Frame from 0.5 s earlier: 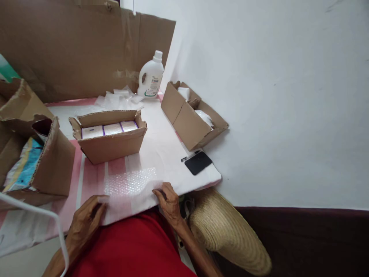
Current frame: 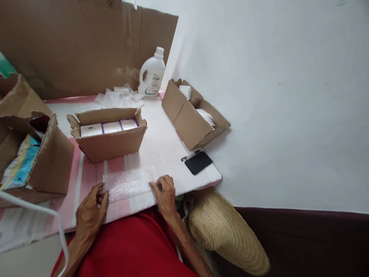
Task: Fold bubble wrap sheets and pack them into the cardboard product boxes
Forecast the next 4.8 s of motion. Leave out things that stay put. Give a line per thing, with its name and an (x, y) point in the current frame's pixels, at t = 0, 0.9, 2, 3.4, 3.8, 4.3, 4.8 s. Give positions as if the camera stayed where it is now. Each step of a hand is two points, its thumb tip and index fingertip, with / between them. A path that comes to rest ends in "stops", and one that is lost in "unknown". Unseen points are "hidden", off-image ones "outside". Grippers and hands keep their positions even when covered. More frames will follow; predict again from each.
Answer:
small bubble wrap sheet: (129, 185) (129, 182) (125, 189) (142, 179) (142, 179) (103, 107) (101, 132)
left hand: (107, 193)/(103, 184) (115, 202)/(122, 195) (112, 189)/(106, 186) (133, 200)/(142, 187) (131, 187)/(140, 182) (95, 150)/(92, 135) (92, 152)/(95, 144)
right hand: (152, 180)/(156, 189) (136, 197)/(131, 195) (118, 213)/(123, 202) (142, 193)/(138, 181) (144, 195)/(143, 183) (114, 111)/(113, 116) (103, 141)/(104, 145)

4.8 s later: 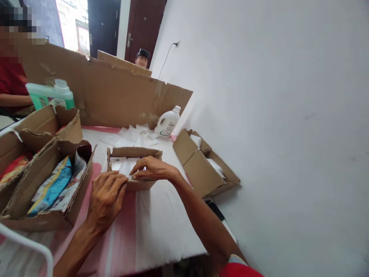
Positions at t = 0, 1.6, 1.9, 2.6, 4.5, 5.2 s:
small bubble wrap sheet: (131, 167) (202, 172) stops
cardboard box of white and purple packs: (134, 169) (134, 169) (148, 174) (191, 174) (201, 176) (201, 176)
cardboard box with blue snack bag: (52, 185) (52, 185) (52, 185) hidden (103, 164) (129, 150)
long bubble wrap sheet: hidden hidden hidden (131, 139) (128, 136) (188, 182)
right hand: (132, 175)/(131, 179) (164, 179)/(155, 170) (167, 192)/(166, 179) (192, 204)/(202, 194) (142, 137)/(140, 143) (199, 168)/(192, 173)

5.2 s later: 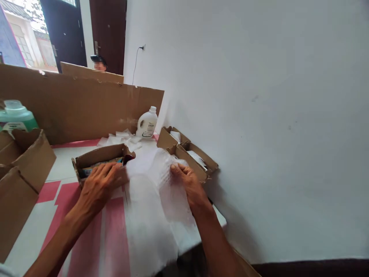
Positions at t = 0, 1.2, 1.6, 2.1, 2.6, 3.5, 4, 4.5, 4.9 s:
cardboard box with blue snack bag: (103, 163) (107, 173) stops
long bubble wrap sheet: (157, 185) (110, 274) (99, 275) (106, 259) (101, 249) (123, 245) (116, 270) (114, 252) (117, 239)
left hand: (116, 177)/(121, 169) (74, 253)/(64, 259) (68, 255)/(54, 268) (63, 261)/(49, 275) outside/(50, 276) outside/(89, 245) outside outside (65, 276)/outside
right hand: (170, 167)/(168, 172) (118, 257)/(125, 233) (112, 268)/(116, 259) (129, 217)/(130, 224) (120, 205)/(124, 197) (154, 260)/(155, 215) outside/(153, 241) (164, 261)/(159, 241) (161, 229)/(162, 236)

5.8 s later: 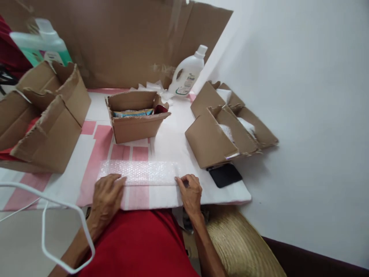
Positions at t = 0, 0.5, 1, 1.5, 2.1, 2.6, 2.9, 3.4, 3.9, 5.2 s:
long bubble wrap sheet: (140, 172) (141, 175) (134, 175) (141, 174) (142, 175) (143, 173) (159, 171) (159, 172) (161, 170) (169, 166)
left hand: (121, 188)/(125, 179) (129, 200)/(134, 185) (130, 198)/(134, 184) (128, 199)/(133, 186) (106, 184)/(98, 191) (111, 180)/(102, 178) (148, 178)/(145, 176) (153, 175)/(154, 175) (154, 179)/(156, 178) (164, 186)/(171, 175)
right hand: (179, 176)/(181, 184) (182, 175)/(181, 176) (154, 198)/(165, 174) (128, 206)/(130, 184) (129, 203)/(129, 186) (129, 202)/(129, 185) (132, 201)/(130, 189) (135, 201)/(127, 194) (156, 202)/(151, 193) (169, 181)/(170, 179)

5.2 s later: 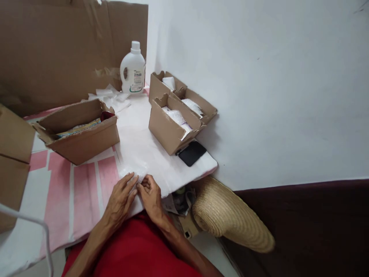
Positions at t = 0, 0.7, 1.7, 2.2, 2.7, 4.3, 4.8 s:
long bubble wrap sheet: (134, 169) (136, 172) (142, 178) (96, 119) (99, 136) (150, 91) (150, 91)
left hand: (134, 191)/(138, 177) (137, 197)/(142, 186) (130, 177)/(128, 179) (84, 168)/(90, 164) (82, 171)/(89, 170) unknown
right hand: (137, 184)/(139, 182) (142, 184)/(137, 176) (141, 172)/(143, 156) (68, 99)/(77, 100) (90, 128)/(86, 118) unknown

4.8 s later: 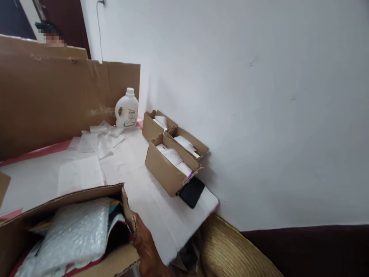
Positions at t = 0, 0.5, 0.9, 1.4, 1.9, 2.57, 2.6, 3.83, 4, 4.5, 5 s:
cardboard box with blue snack bag: hidden (118, 131) (135, 129) (146, 131) (146, 134) (142, 136) stops
cardboard box of red packets: (3, 186) (3, 186) (3, 186) (3, 186) (3, 186) outside outside (57, 179) (68, 175) (79, 175) (79, 175)
bubble wrap sheet: hidden hidden hidden hidden hidden hidden hidden (103, 144) (108, 130) (119, 158) (151, 235)

